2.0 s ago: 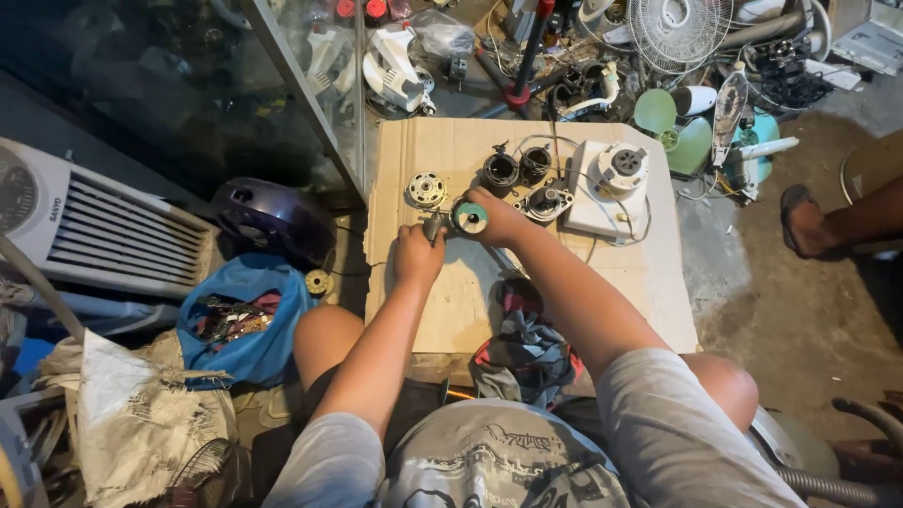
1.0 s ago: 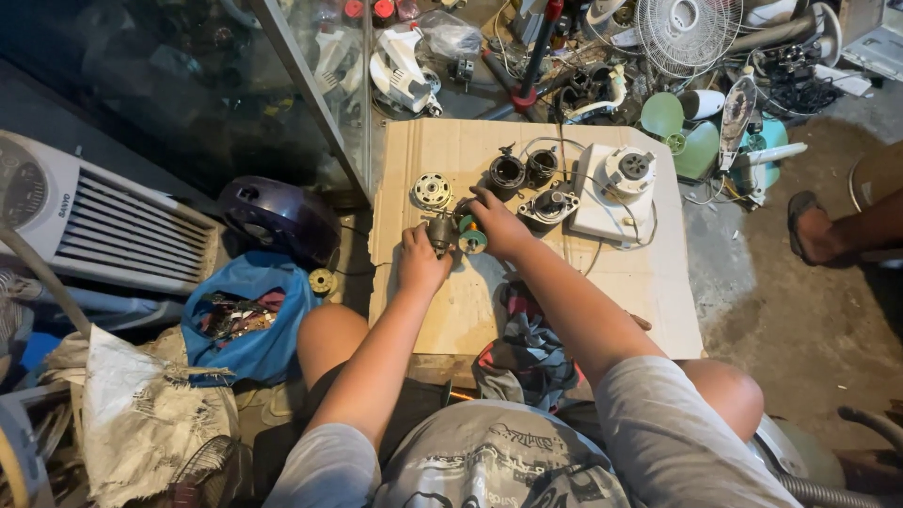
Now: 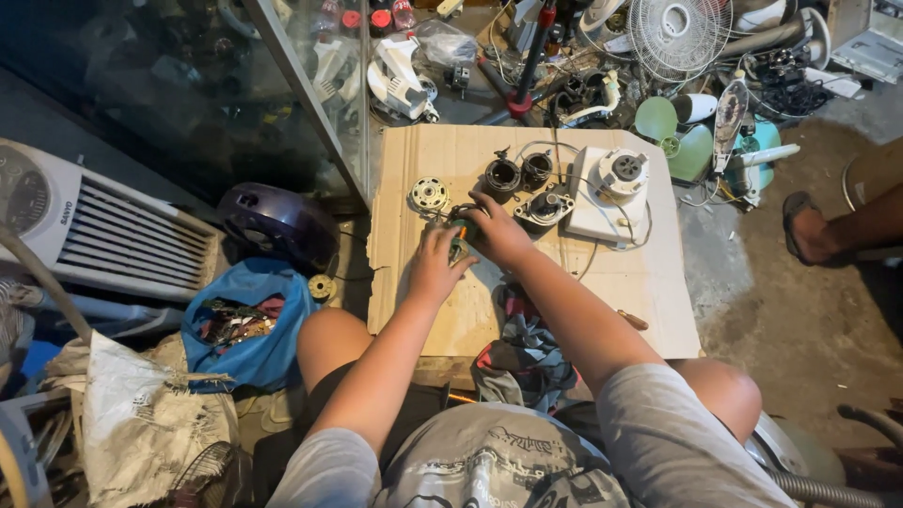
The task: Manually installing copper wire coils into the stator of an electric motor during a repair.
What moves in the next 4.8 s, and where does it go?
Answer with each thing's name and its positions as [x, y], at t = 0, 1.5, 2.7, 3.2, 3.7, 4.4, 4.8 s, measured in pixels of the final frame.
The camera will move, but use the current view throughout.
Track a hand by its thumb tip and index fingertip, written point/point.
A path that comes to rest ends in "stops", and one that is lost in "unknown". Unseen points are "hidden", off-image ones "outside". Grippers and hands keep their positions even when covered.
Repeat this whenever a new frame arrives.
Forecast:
left hand: [476, 261]/[458, 228] [484, 248]/[458, 215] [430, 257]/[417, 226] [417, 241]/[413, 215] [431, 247]/[410, 213] stops
right hand: [471, 242]/[461, 215] [479, 244]/[470, 196] [468, 237]/[461, 206] [469, 239]/[461, 207] [470, 240]/[462, 209] [467, 241]/[458, 204] [473, 244]/[462, 199]

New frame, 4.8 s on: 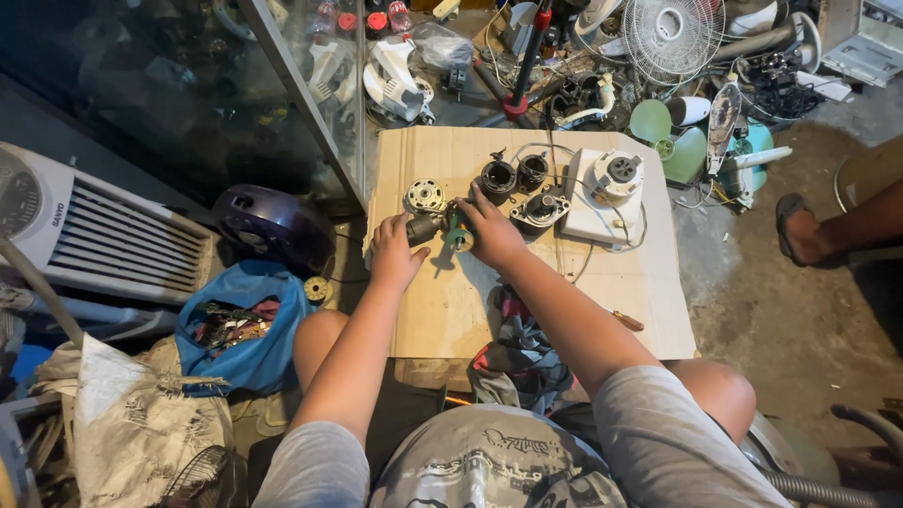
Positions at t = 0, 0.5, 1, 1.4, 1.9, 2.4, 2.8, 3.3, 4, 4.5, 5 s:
green spool with thin copper wire winding: [457, 236] [448, 246] stops
green spool with thick copper wire winding: [457, 401] [457, 401] [457, 401] [457, 401] [457, 401] [457, 401] [457, 401] [457, 397] [415, 340] [453, 379] [469, 398]
red, grey and black cloth: [519, 354] [519, 354] [519, 354] [519, 354] [519, 354] [519, 354] [523, 352] [527, 348] [540, 333] stops
left hand: [428, 253]/[406, 214] [420, 265]/[418, 228] [454, 275]/[437, 256] [451, 273]/[429, 255] [449, 274]/[427, 255] [458, 277]/[433, 258] [450, 309]/[426, 285] [453, 412]/[451, 379] [431, 359]/[408, 330] [466, 410]/[448, 364] [472, 428]/[463, 379]
right hand: [469, 245]/[458, 200] [467, 244]/[453, 219] [469, 240]/[453, 216] [478, 249]/[457, 217] [481, 258]/[461, 231] [481, 257]/[465, 231] [494, 324]/[495, 305] [535, 357]/[527, 347] [449, 402]/[434, 396] [459, 352]/[455, 350] [466, 357]/[460, 359]

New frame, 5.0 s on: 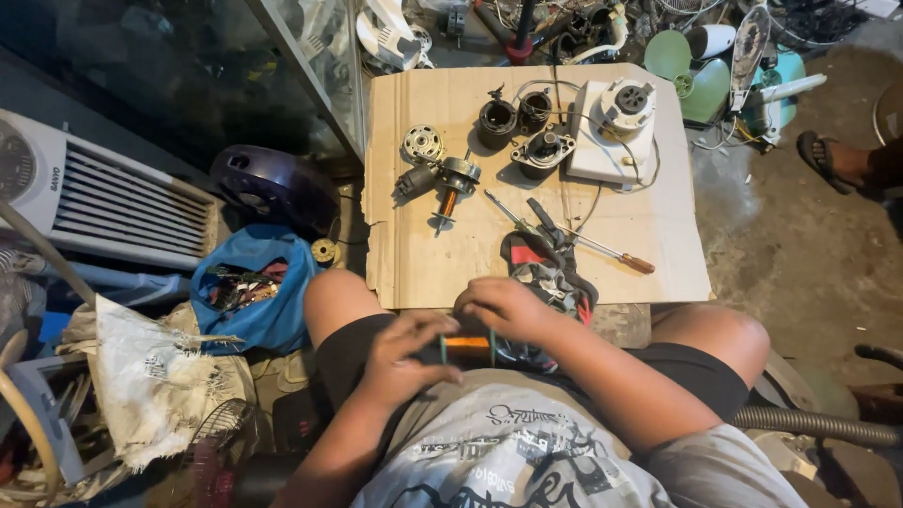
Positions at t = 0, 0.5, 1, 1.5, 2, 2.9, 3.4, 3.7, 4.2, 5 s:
green spool with thin copper wire winding: [447, 205] [447, 205] [447, 205] [447, 205] [447, 205] [442, 213] [438, 271] [465, 277] [456, 292] [509, 295]
green spool with thick copper wire winding: [467, 347] [451, 334] [437, 304] [451, 334] [421, 293] [418, 323] [409, 350] [426, 330] [435, 323] [356, 338]
left hand: [469, 376]/[457, 328] [460, 355]/[454, 321] [450, 327]/[421, 297] [446, 340]/[441, 312] [432, 302]/[416, 278] [412, 300]/[418, 306] [408, 326]/[414, 331] [417, 301]/[424, 311] [424, 285]/[434, 297] [337, 291]/[347, 315]
right hand: [464, 308]/[458, 311] [463, 352]/[472, 338] [451, 323]/[453, 323] [456, 321]/[457, 313] [438, 297]/[439, 296] [428, 251]/[425, 221] [433, 285]/[437, 269] [466, 285]/[468, 270] [465, 302]/[474, 295] [534, 270]/[512, 279]

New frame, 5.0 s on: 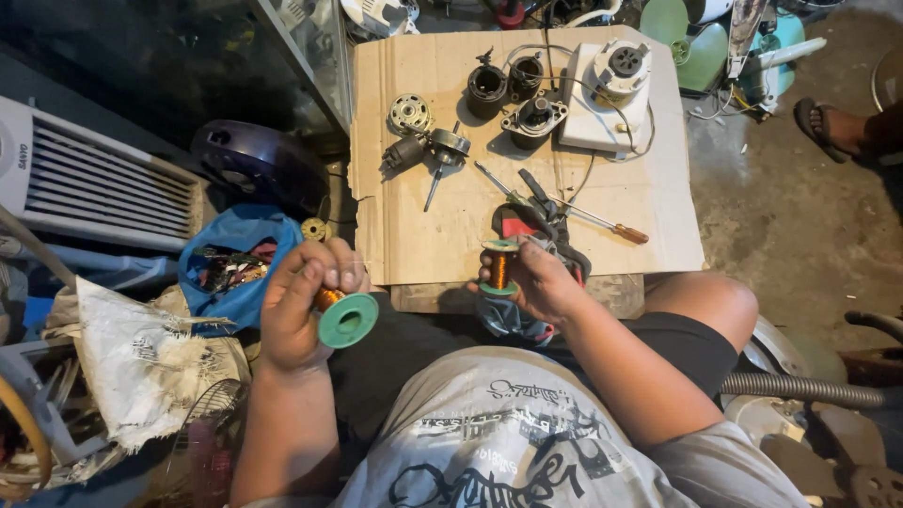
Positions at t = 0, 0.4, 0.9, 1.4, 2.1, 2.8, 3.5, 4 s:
green spool with thin copper wire winding: [499, 268] [497, 259] [526, 275] [542, 245] [565, 249] [559, 292] [553, 292] [570, 240]
green spool with thick copper wire winding: [340, 312] [306, 324] [220, 247] [213, 252] [136, 275] [88, 277] [60, 286] [58, 293]
left hand: [317, 263]/[329, 288] [277, 269]/[291, 297] [201, 233]/[220, 242] [201, 242]/[215, 251] [127, 268]/[139, 253] [71, 269]/[85, 259] [20, 288]/[37, 261] [18, 302]/[36, 254]
right hand: [524, 243]/[502, 252] [506, 272]/[507, 250] [532, 287]/[529, 254] [545, 257]/[551, 222] [558, 246]/[561, 214] [563, 323]/[546, 286] [561, 306]/[560, 279] [568, 255]/[578, 230]

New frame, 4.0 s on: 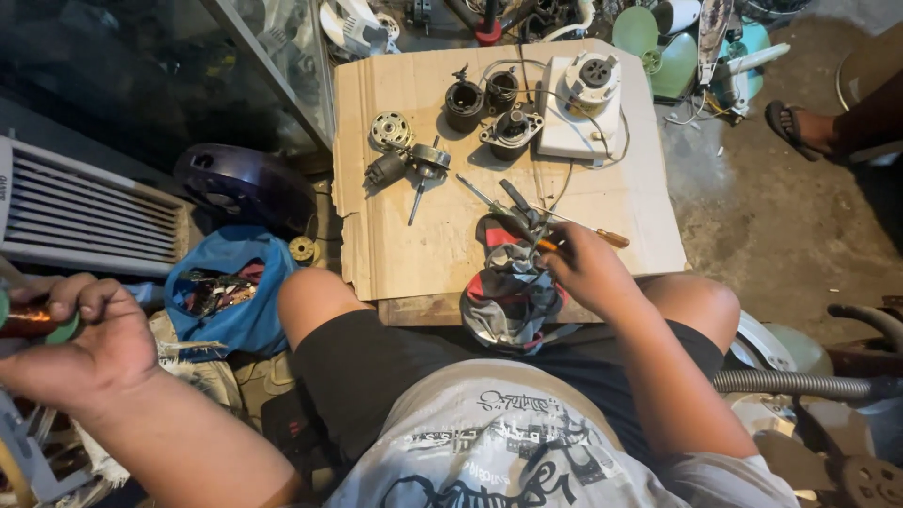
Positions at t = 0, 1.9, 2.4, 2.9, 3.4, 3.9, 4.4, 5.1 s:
green spool with thin copper wire winding: [546, 244] [478, 230] [448, 248] [449, 238] stops
green spool with thick copper wire winding: [28, 319] hidden hidden [362, 342] [445, 334] [456, 303] [428, 264] [434, 290]
right hand: [544, 259]/[554, 233] [485, 241]/[490, 221] [458, 259]/[454, 239] [458, 261]/[443, 228] [475, 285]/[465, 291] [460, 284]/[455, 282] [464, 308]/[462, 303] [464, 275]/[464, 274]

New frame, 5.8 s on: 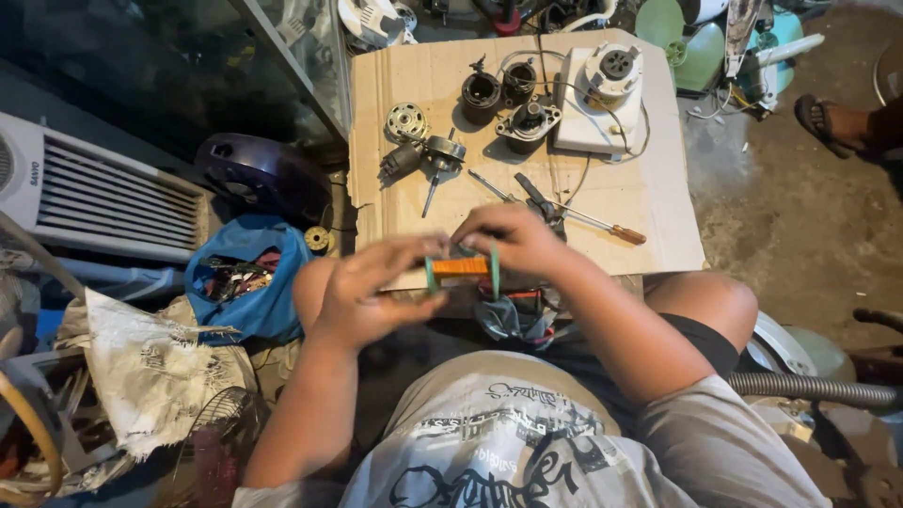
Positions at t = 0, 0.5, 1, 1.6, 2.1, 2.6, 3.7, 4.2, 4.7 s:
green spool with thick copper wire winding: [461, 268] [458, 253] [457, 250] [446, 224] [440, 203] [449, 215] [473, 277] [453, 257] [445, 225]
left hand: [456, 299]/[440, 249] [448, 276]/[436, 229] [437, 268]/[441, 224] [439, 247]/[438, 208] [439, 233]/[430, 194] [446, 249]/[433, 210] [453, 296]/[456, 252] [445, 280]/[451, 238] [444, 251]/[440, 215]
right hand: [460, 241]/[458, 243] [455, 230]/[453, 230] [455, 210]/[454, 213] [460, 230]/[462, 232] [461, 242]/[461, 243] [467, 260]/[467, 257] [474, 240]/[475, 240] [471, 245]/[472, 245] [465, 263]/[468, 259]

